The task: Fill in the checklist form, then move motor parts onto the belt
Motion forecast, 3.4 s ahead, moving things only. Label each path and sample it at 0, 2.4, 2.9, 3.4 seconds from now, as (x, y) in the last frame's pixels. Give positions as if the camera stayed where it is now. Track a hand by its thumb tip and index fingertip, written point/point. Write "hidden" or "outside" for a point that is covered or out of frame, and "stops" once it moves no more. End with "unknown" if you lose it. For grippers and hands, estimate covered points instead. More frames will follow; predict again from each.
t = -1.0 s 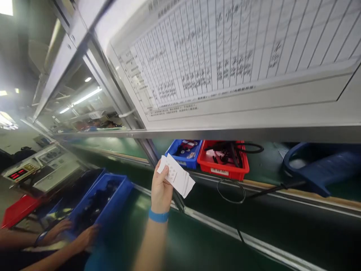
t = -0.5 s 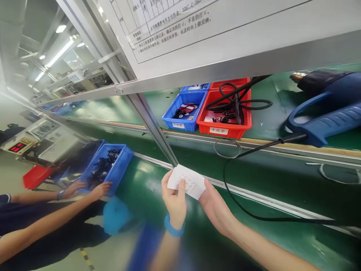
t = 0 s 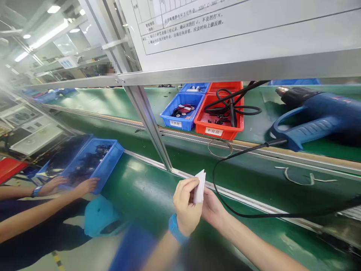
small white paper slips: (199, 187) hidden (176, 109) (188, 107)

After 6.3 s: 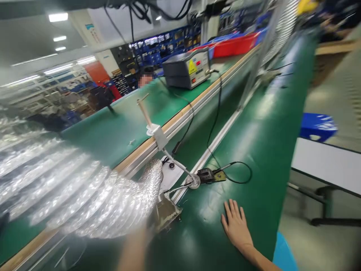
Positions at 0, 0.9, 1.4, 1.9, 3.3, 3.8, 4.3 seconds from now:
right hand: (224, 216)/(227, 201) (224, 226)/(227, 211) outside outside unknown

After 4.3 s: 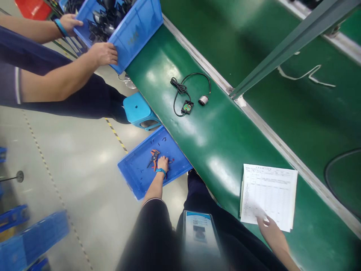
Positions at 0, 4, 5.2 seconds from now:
white checklist form: (269, 196) (303, 245) (303, 245)
black pen: (170, 160) outside outside
left hand: (171, 160)/(169, 159) outside (310, 240)/(345, 228)

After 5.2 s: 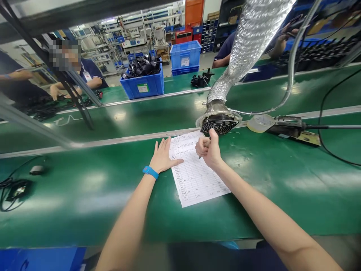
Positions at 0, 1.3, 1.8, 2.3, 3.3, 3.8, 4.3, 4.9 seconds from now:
black pen: (203, 153) (202, 148) (197, 144) (198, 146) (195, 145) (194, 144) (190, 147) (191, 146)
right hand: (212, 128)/(207, 150) (209, 126)/(209, 145) (184, 140)/(187, 148) (184, 142)/(186, 149) (181, 144)/(187, 152) stops

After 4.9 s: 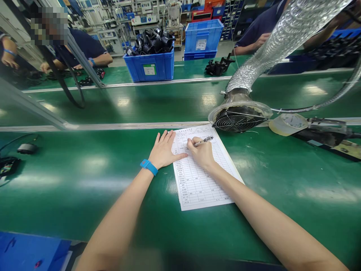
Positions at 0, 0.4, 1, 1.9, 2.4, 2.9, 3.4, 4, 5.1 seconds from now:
black pen: (200, 142) (201, 142) (204, 146) (201, 145) (203, 145) (205, 144) (203, 147) (201, 147) (208, 147)
right hand: (189, 139)/(195, 150) (190, 139)/(195, 150) (191, 142)/(197, 152) (190, 143)/(196, 153) (191, 142)/(197, 153) (194, 142)/(199, 152) (191, 144)/(196, 155) (191, 144)/(199, 155) (195, 143)/(201, 154)

